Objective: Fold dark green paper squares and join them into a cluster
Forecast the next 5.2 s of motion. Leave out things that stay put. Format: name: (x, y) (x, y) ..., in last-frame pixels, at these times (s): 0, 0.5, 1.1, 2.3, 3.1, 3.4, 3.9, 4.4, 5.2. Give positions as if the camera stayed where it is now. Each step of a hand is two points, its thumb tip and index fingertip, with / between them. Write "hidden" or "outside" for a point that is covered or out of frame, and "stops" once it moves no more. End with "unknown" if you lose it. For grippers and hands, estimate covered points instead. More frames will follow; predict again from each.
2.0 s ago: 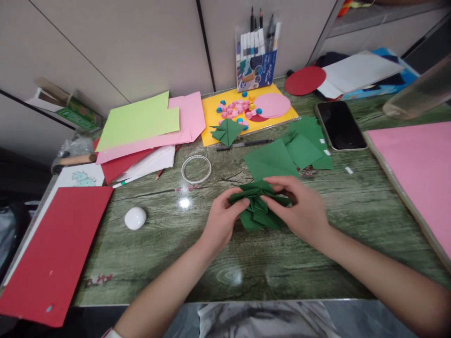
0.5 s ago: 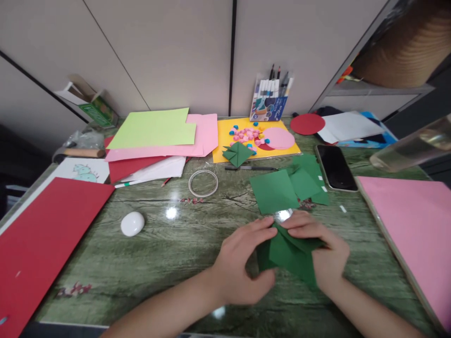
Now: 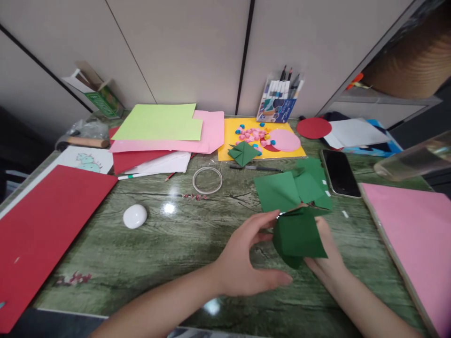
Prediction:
dark green folded paper cluster: (297, 236) (287, 227) (267, 224) (263, 221) (261, 220) (262, 219) (265, 222) (265, 223) (266, 237)
left hand: (294, 287)/(281, 215) (279, 249)/(273, 210) (258, 227)/(265, 215) (261, 220)/(261, 212) (256, 218)/(255, 212) (256, 218)/(259, 212) (259, 221)/(264, 216) (263, 225)/(272, 213) (258, 230)/(270, 222)
right hand: (291, 213)/(293, 217) (282, 215)/(286, 205) (270, 219)/(272, 216) (268, 218)/(267, 212) (266, 218)/(266, 212) (265, 218)/(266, 218) (269, 220)/(266, 216) (276, 221)/(266, 214) (284, 235)/(266, 232)

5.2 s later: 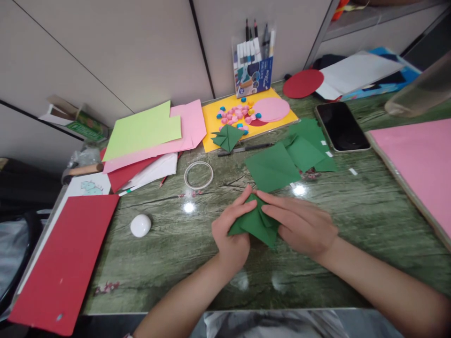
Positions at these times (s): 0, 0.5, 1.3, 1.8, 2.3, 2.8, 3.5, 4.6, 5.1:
dark green folded paper cluster: (255, 220) (256, 200) (257, 200) (259, 201) (257, 209) (258, 211) (261, 201) (250, 192) (251, 188)
left hand: (248, 214)/(256, 204) (252, 200)/(255, 188) (246, 199)/(251, 188) (247, 200)/(251, 190) (251, 206)/(252, 205) (253, 206)/(257, 203) (264, 213)/(253, 189) (246, 197)/(245, 189) (246, 199)/(248, 188)
right hand: (274, 213)/(255, 215) (261, 191)/(261, 192) (261, 193)/(264, 194) (264, 193)/(262, 191) (263, 201)/(263, 199) (262, 201)/(262, 200) (264, 191)/(265, 192) (257, 197)/(258, 183) (266, 190)/(266, 174)

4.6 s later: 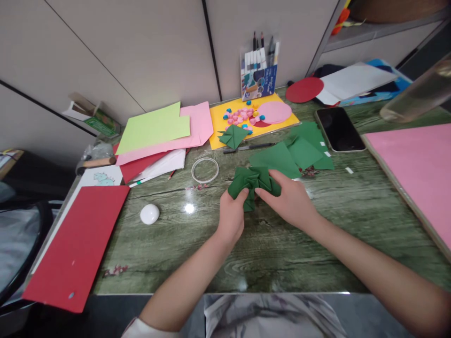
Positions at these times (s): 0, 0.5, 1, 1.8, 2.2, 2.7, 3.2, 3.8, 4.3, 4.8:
dark green folded paper cluster: (253, 185) (254, 181) (259, 195) (256, 180) (256, 185) (260, 192) (254, 186) (254, 189) stops
right hand: (260, 189)/(260, 177) (268, 183)/(269, 170) (274, 181)/(273, 159) (271, 188)/(265, 180) (272, 186)/(267, 185) (272, 184)/(265, 186) (270, 191)/(263, 178) (267, 188)/(264, 177) unknown

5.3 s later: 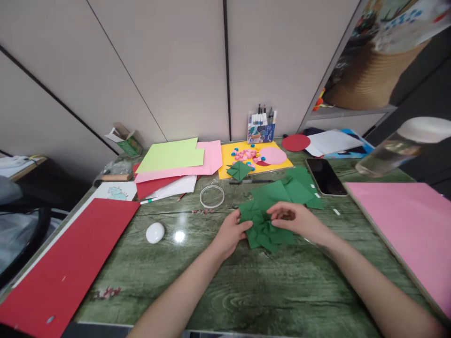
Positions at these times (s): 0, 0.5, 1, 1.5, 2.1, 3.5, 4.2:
dark green folded paper cluster: (265, 226) (261, 221) (260, 217) (259, 219) (258, 219) (257, 218) (260, 225)
left hand: (256, 222)/(255, 211) (257, 222)/(251, 208) (248, 212)/(243, 201) (258, 220)/(253, 212) (260, 225)/(253, 211) (249, 216)/(245, 215) (251, 220)/(244, 206)

